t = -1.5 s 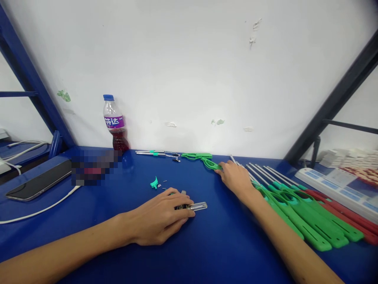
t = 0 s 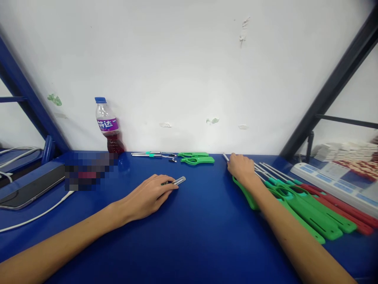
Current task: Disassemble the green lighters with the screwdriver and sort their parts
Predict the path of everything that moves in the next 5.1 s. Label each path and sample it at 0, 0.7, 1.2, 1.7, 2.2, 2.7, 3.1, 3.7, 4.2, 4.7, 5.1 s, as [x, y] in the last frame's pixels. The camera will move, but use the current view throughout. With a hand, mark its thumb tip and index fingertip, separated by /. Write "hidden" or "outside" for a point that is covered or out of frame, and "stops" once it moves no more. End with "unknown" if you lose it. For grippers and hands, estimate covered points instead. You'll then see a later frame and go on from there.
green utility lighter body: [247, 192] [227, 212] [206, 232] [200, 220] [197, 223] [195, 220] [194, 218] stops
small red and purple screwdriver: hidden hidden [252, 196] [244, 201] [237, 207] [234, 202] [241, 213] [233, 206] [236, 204] [235, 200] [234, 197]
right hand: [226, 165]/[231, 159] [167, 210]/[164, 205] [260, 157]/[271, 188] [254, 165]/[273, 195] [244, 167]/[259, 202] [233, 186]/[228, 209] [246, 232]/[228, 214] [246, 202]/[236, 209] [249, 196]/[239, 206] [243, 191]/[236, 197] [241, 188]/[234, 191]

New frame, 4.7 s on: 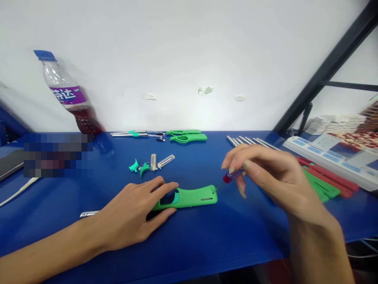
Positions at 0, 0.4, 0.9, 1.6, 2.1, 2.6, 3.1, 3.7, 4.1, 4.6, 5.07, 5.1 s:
right hand: [240, 166]/[231, 174] [237, 163]/[228, 167] [238, 180]/[232, 183] [236, 167]/[226, 172] [229, 168]/[223, 167] [229, 163]/[222, 160] [229, 162]/[221, 159] [228, 162]/[220, 157] [227, 168]/[220, 166] [222, 169]/[222, 165] [226, 161]/[218, 158] [225, 163]/[218, 160]

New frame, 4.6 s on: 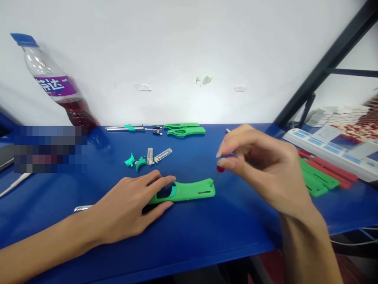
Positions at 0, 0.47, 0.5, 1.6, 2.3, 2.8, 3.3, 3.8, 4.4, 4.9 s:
green utility lighter body: [178, 191] [179, 191] [179, 191] [179, 191] [180, 190] [178, 191] [180, 178] [185, 164] [181, 182] [182, 182]
small red and purple screwdriver: [221, 167] [220, 165] [220, 165] [221, 170] [224, 165] [246, 149] [226, 169] [236, 157] [251, 188] [252, 191]
left hand: [169, 199]/[176, 179] [169, 199]/[176, 179] [169, 199]/[176, 179] [169, 199]/[176, 179] [169, 199]/[176, 180] [169, 199]/[175, 178] [165, 189]/[170, 166] [157, 178]/[162, 173] [162, 183]/[166, 177] [161, 183]/[163, 181]
right hand: [218, 161]/[218, 156] [223, 152]/[213, 149] [221, 154]/[214, 151] [215, 169]/[220, 161] [219, 161]/[221, 156] [246, 132]/[236, 126] [200, 172]/[203, 178] [209, 159]/[208, 159] [177, 193]/[179, 175] [178, 191]/[179, 176]

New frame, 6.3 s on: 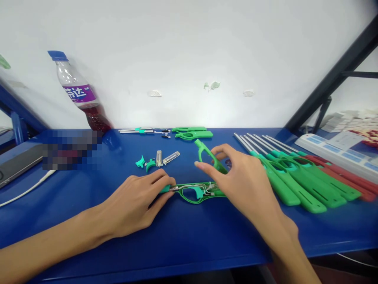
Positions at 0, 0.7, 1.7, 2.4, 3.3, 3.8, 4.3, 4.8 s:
green utility lighter body: [196, 192] [198, 192] [200, 193] [200, 193] [200, 196] [201, 194] [199, 186] [197, 184]
small red and purple screwdriver: [226, 163] [256, 154] [238, 163] hidden [227, 174] hidden hidden hidden
green lighter casing half: [213, 159] [237, 168] [225, 167] [235, 165] [217, 168] [235, 166] [235, 166] [241, 182]
teal lighter trigger: [198, 192] [197, 192] [201, 193] [199, 193] [199, 195] [197, 193] [194, 184] [193, 182]
right hand: [199, 161]/[211, 157] [235, 146]/[239, 149] [223, 153]/[215, 150] [218, 160]/[235, 145] [211, 174]/[201, 151] [223, 159]/[228, 153] [222, 165]/[231, 164] [233, 172]/[241, 179]

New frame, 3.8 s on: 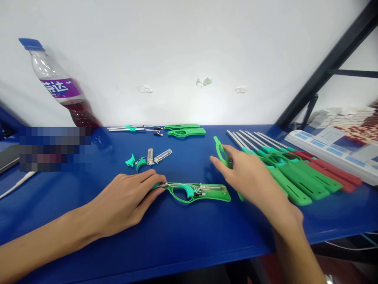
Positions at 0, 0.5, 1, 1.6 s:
green utility lighter body: [192, 192] [191, 184] [189, 182] [188, 181]
green lighter casing half: [227, 163] [227, 163] [233, 178] [224, 167]
teal lighter trigger: [188, 191] [186, 182] stops
clear lighter fuel tank: [213, 189] [210, 180] [208, 178] [206, 176]
right hand: [215, 156]/[220, 150] [214, 162]/[223, 161] [225, 169]/[232, 176] [228, 185]/[226, 192]

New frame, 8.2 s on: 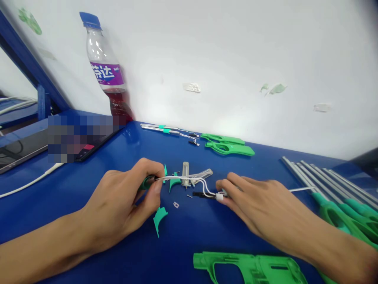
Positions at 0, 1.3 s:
metal lighter nozzle with wires: [154, 181] [159, 153]
left hand: [156, 179]/[161, 180] [161, 156]/[163, 155]

